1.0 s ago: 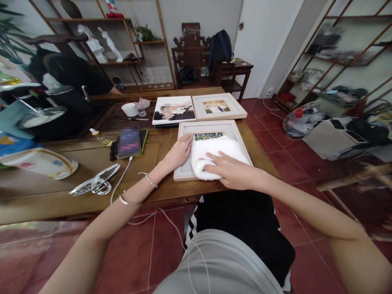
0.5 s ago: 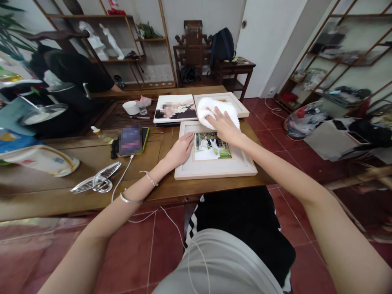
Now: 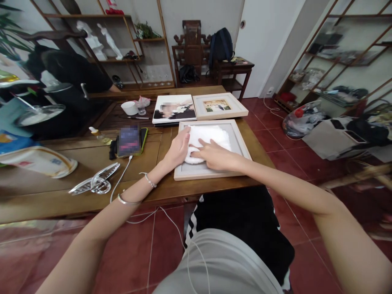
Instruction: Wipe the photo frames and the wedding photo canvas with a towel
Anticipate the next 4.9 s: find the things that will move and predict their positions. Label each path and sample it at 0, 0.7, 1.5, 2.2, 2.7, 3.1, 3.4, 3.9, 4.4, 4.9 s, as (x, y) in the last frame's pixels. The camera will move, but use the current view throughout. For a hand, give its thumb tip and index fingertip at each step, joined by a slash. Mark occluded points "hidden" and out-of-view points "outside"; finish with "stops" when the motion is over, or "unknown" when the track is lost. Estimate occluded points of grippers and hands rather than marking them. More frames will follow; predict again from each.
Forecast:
white towel: (207, 142) (226, 90) (237, 116) (229, 120) (239, 156) (233, 125) (231, 122) (240, 162) (233, 120) (240, 152)
left hand: (188, 133)/(192, 129) (195, 145)/(196, 137) stops
right hand: (209, 158)/(190, 159) (225, 115)/(211, 97) (242, 123)/(232, 112) (231, 135)/(217, 128) (245, 173)/(222, 168) (232, 142)/(218, 133) (230, 138)/(217, 130) (241, 183)/(218, 174) (230, 136)/(219, 124) (243, 168)/(222, 166)

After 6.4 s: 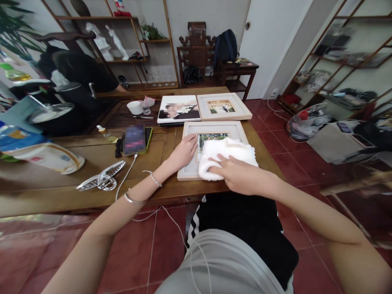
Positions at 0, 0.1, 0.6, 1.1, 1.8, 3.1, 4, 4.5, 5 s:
white towel: (227, 158) (226, 148) (227, 124) (227, 156) (223, 126) (219, 143) (210, 126) (217, 153) (243, 112)
left hand: (197, 143)/(200, 136) (197, 144)/(200, 137) (197, 144)/(199, 137) (197, 144)/(199, 136) (197, 143)/(200, 137) (192, 145)/(199, 136) (196, 138)/(194, 125) (197, 139)/(196, 131) (197, 144)/(198, 135)
right hand: (229, 175)/(206, 171) (227, 165)/(206, 159) (223, 140)/(210, 133) (231, 178)/(208, 173) (220, 143)/(205, 138) (223, 159)/(203, 158) (208, 141)/(195, 138) (224, 169)/(200, 171) (254, 127)/(240, 116)

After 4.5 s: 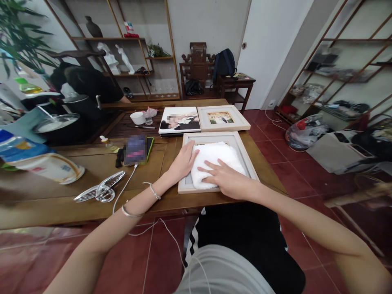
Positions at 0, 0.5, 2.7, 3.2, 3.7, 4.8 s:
white towel: (217, 163) (241, 124) (269, 162) (256, 184) stops
wooden frame with green garden wedding photo: (215, 160) (215, 160) hidden (219, 105) (240, 109) (308, 65)
wooden frame with golden-toned wedding photo: (220, 118) (220, 118) (220, 118) (215, 118) (210, 119) (233, 103)
right hand: (224, 181)/(200, 182) (252, 139)/(238, 128) (275, 189)/(256, 184) (270, 120)/(255, 124) (268, 122)/(269, 115) (358, 104)/(369, 93)

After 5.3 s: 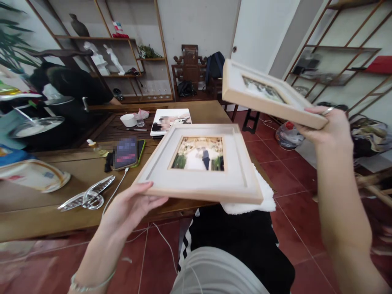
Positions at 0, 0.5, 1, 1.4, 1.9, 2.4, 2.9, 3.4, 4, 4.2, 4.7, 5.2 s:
white towel: (260, 196) (260, 196) (260, 196) (260, 196) (260, 196) (260, 196) (260, 196) (238, 170) (272, 138) (253, 140) (230, 141) (233, 144)
wooden frame with green garden wedding photo: (265, 90) (234, 127) (223, 127) (221, 126) (213, 120) stops
wooden frame with golden-toned wedding photo: (199, 154) (185, 180) (185, 178) (184, 178) (185, 177) (185, 178) (180, 175) (178, 171) (205, 167) (209, 167) (210, 174) (210, 174)
left hand: (151, 185)/(153, 172) (139, 221)/(135, 214) (142, 215)/(141, 208) (142, 215)/(139, 208) (143, 216)/(139, 212) (143, 213)/(142, 208) (135, 205)/(135, 198) (133, 206)/(132, 199) (171, 192)/(172, 188) (181, 199)/(176, 203) (213, 145)/(205, 135) (206, 131)/(201, 137)
right hand: (304, 113)/(309, 103) (260, 135)/(260, 128) (244, 132)/(245, 128) (244, 131)/(244, 131) (234, 124)/(233, 124) (231, 122)/(234, 118) (242, 215)/(242, 209) (241, 185)/(239, 187) (267, 145)/(275, 146) (254, 147)/(264, 154) (241, 135)/(237, 131) (248, 137)/(238, 132)

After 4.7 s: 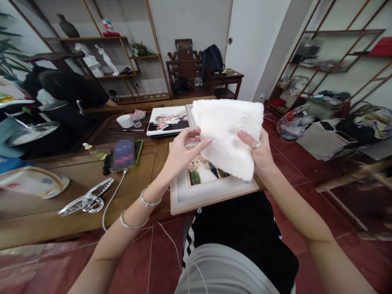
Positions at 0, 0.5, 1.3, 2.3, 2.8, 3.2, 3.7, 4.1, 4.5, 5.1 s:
white towel: (227, 136) (230, 138) (225, 145) (209, 143) (212, 143) (242, 105) (229, 137) (228, 134) (229, 132) (236, 156)
wooden frame with golden-toned wedding photo: (207, 170) (207, 170) (207, 170) (207, 170) (207, 170) (207, 170) (207, 170) (205, 164) (203, 162) (200, 162)
left hand: (210, 140)/(202, 131) (202, 127)/(198, 133) (202, 129)/(196, 134) (193, 125)/(185, 122) (201, 134)/(202, 125) (185, 130)/(189, 124) (181, 152)/(187, 147) (189, 157)/(193, 153) (183, 155)/(187, 150) (179, 161)/(186, 151)
right hand: (238, 128)/(234, 124) (245, 130)/(235, 126) (249, 133)/(234, 125) (225, 129)/(227, 127) (221, 140)/(219, 128) (239, 125)/(241, 112) (226, 148)/(220, 144) (222, 146)/(215, 140) (219, 141)/(216, 136) (229, 173)/(223, 170)

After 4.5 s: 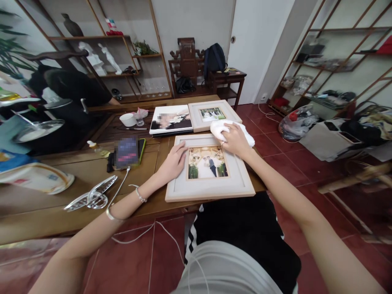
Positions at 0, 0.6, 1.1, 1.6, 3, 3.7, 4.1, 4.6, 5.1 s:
white towel: (232, 132) (240, 156) (235, 138) (240, 158) (239, 166) (229, 137) (225, 137) (236, 175) (226, 134)
left hand: (186, 155)/(189, 149) (182, 160)/(189, 150) (178, 161)/(188, 148) (182, 159)/(189, 150) (182, 157)/(189, 147) (186, 156)/(189, 147) stops
right hand: (222, 141)/(219, 136) (232, 173)/(225, 169) (225, 149)/(223, 142) (231, 174)/(223, 168) (235, 183)/(220, 181) (221, 147)/(215, 139) (215, 151)/(208, 148) (227, 196)/(214, 193) (212, 142)/(211, 134)

